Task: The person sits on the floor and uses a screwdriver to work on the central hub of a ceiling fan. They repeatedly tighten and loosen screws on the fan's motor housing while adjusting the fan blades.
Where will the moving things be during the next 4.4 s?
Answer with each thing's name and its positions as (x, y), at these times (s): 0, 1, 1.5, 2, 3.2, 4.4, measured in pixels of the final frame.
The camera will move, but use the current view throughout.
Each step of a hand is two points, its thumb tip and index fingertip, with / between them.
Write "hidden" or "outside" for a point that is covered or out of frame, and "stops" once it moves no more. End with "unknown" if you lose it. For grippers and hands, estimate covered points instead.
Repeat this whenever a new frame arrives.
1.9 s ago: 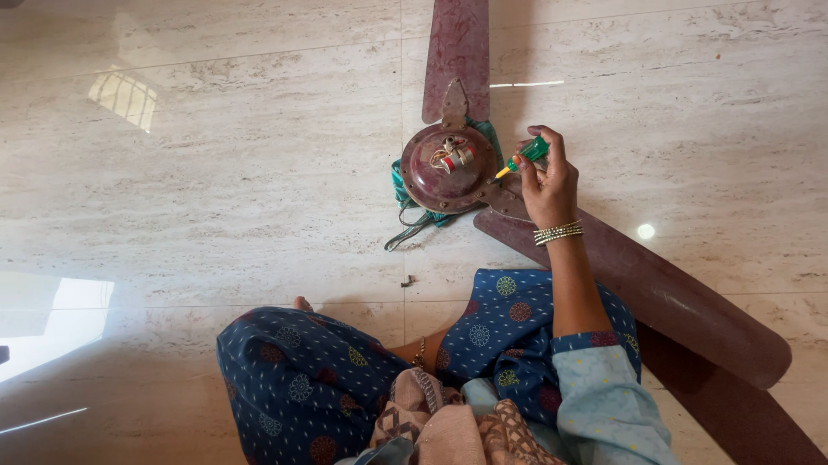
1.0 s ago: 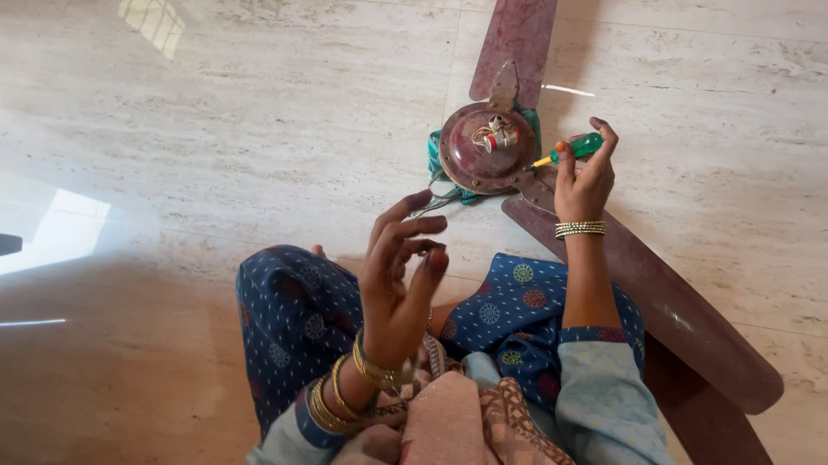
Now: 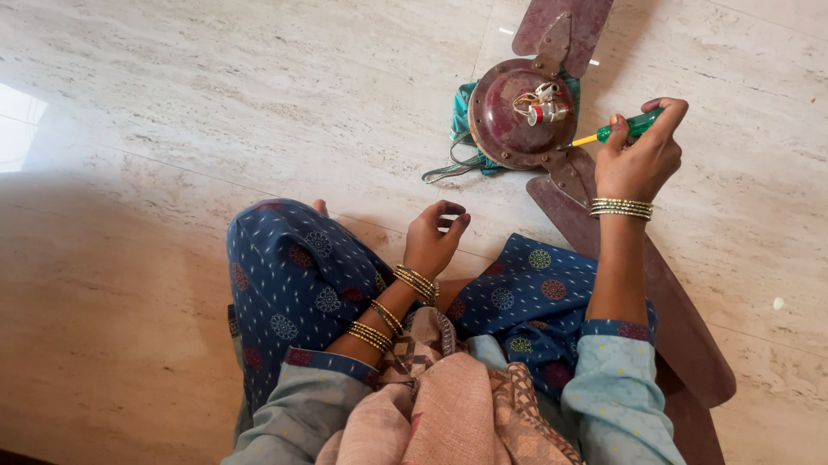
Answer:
green and yellow screwdriver: (613, 132) (429, 210) (420, 203) (418, 203) (423, 201) (433, 198)
left hand: (468, 216)/(463, 213) (418, 191)/(426, 186) (414, 190)/(415, 186) (413, 192)/(415, 188) (420, 191)/(422, 188) (442, 202)/(440, 200)
right hand: (617, 119)/(653, 113) (433, 259)/(447, 237) (538, 218)/(551, 214) (576, 194)/(576, 194) (517, 118)/(545, 100) (441, 215)/(443, 191)

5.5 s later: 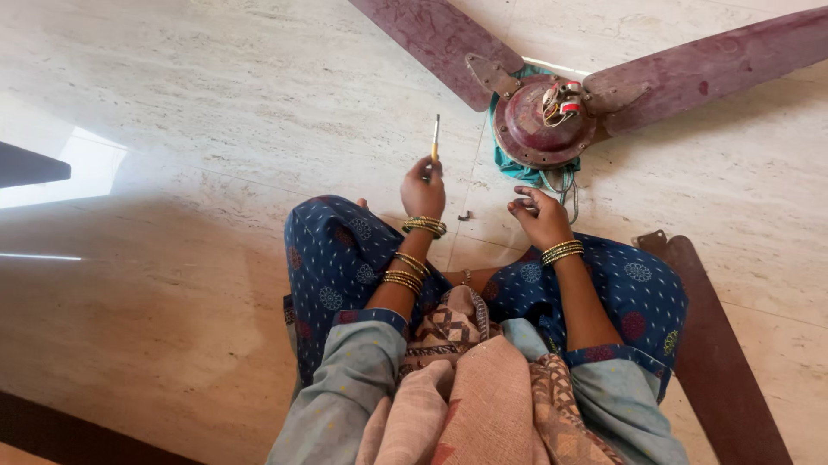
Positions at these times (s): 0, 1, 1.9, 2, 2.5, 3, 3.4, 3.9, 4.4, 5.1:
green and yellow screwdriver: (435, 155) (561, 161) (552, 159) (557, 155) (559, 155) (547, 156) (540, 160) (543, 159) (533, 162) (544, 159)
left hand: (436, 169)/(434, 167) (501, 183)/(497, 180) (517, 191)/(510, 167) stops
right hand: (507, 208)/(513, 192) (541, 174)/(561, 152) (536, 166)/(558, 143) (540, 166)/(562, 145) (540, 165)/(564, 142) (529, 167)/(552, 147) (523, 171)/(545, 153) (526, 169)/(547, 153) (520, 172)/(537, 164) (536, 165)/(542, 161)

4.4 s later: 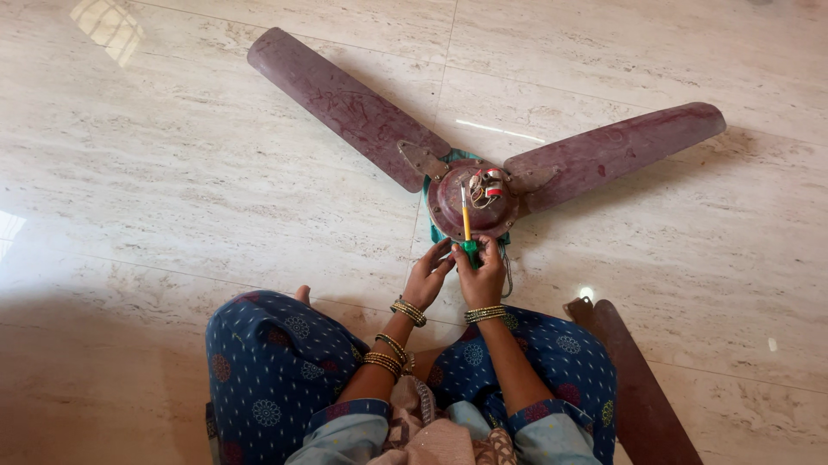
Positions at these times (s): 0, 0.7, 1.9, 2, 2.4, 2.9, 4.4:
right hand: (455, 245)/(470, 238) (470, 239)/(474, 235) (469, 243)/(471, 237) (473, 243)/(474, 239) (479, 242)/(477, 242) (477, 246)/(476, 245) (472, 241)/(466, 243)

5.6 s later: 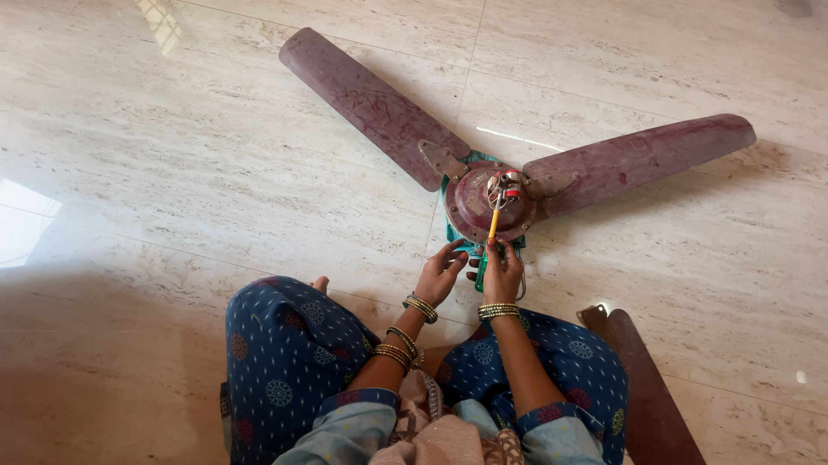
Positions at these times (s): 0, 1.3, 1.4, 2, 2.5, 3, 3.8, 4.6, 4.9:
green and yellow screwdriver: (490, 242) (452, 242) (441, 240) (400, 243) (416, 240) (387, 261) stops
single maroon fan blade: (648, 394) (648, 394) (648, 394) (648, 394) (709, 419) (674, 415) (678, 440) (567, 298) (558, 295)
left hand: (466, 256)/(461, 240) (444, 244)/(455, 244) (436, 243)/(444, 242) (392, 252)/(386, 240) (413, 243)/(400, 229) (471, 241)/(470, 205) (484, 233)/(476, 217) (480, 260)/(481, 240) (498, 279)/(493, 259)
right hand: (489, 240)/(486, 239) (454, 254)/(461, 236) (450, 260)/(458, 240) (614, 288)/(626, 279) (625, 429)/(675, 376) (626, 428)/(658, 372) (684, 402)/(684, 395) (596, 299)/(597, 291) (591, 298)/(592, 291)

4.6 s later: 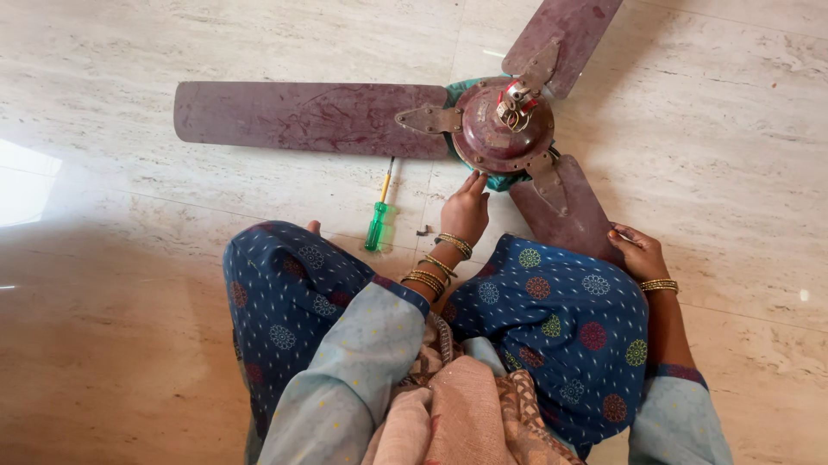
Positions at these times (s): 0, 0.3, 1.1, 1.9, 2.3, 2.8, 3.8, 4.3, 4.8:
single maroon fan blade: (580, 232) (572, 230) (567, 226) (565, 227) (562, 227) (588, 258) (588, 258) (550, 228) (532, 214)
small dark screw: (422, 234) (422, 234) (422, 234) (422, 234) (422, 234) (422, 234) (520, 166) (541, 159) (530, 159)
left hand: (485, 196)/(487, 175) (506, 217)/(501, 195) (508, 219)/(501, 195) (508, 222)/(500, 197) (505, 221)/(495, 197) (393, 169)/(388, 161) (433, 193)/(429, 187) (503, 200)/(503, 205) (506, 195)/(506, 202)
right hand: (610, 232)/(611, 224) (605, 231)/(606, 224) (602, 235)/(602, 226) (599, 237)/(601, 228) (599, 232)/(602, 224) (504, 200)/(508, 181) (518, 173)/(520, 165) (543, 156)/(543, 149) (529, 158)/(531, 150)

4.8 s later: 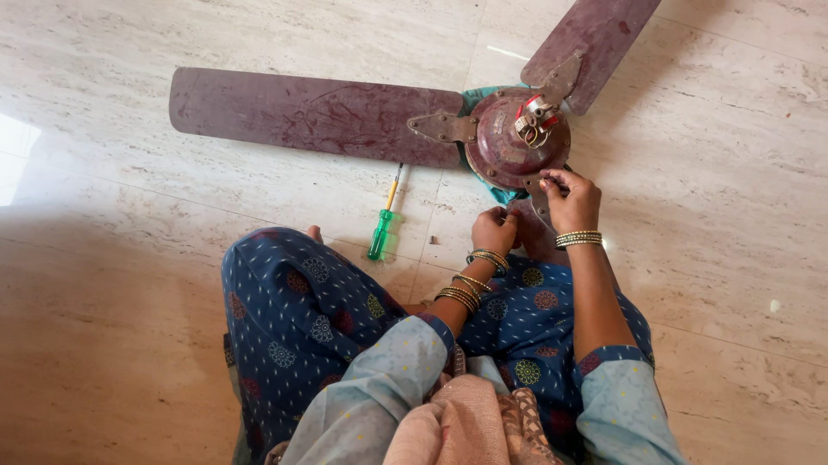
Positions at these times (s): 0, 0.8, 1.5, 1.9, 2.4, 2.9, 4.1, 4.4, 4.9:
single maroon fan blade: (546, 243) (551, 249) (569, 267) (571, 270) (554, 271) (549, 269) (636, 314) stops
small dark screw: (541, 178) (530, 183) (523, 183) (521, 184) (519, 181) (526, 177) (499, 224) (493, 235) (467, 221)
left hand: (514, 214)/(513, 221) (517, 215)/(513, 221) (517, 210)/(513, 217) (517, 210)/(513, 218) (519, 206)/(511, 210) (521, 204)/(513, 206) (458, 199)/(458, 202) (418, 183)/(418, 183) (422, 189)/(422, 190)
right hand: (543, 181)/(546, 172) (533, 184)/(533, 179) (522, 182)/(533, 182) (520, 183)/(532, 180) (523, 180)/(533, 176) (526, 174)/(536, 173) (550, 179)/(555, 177) (522, 202)/(521, 195) (471, 230)/(466, 227)

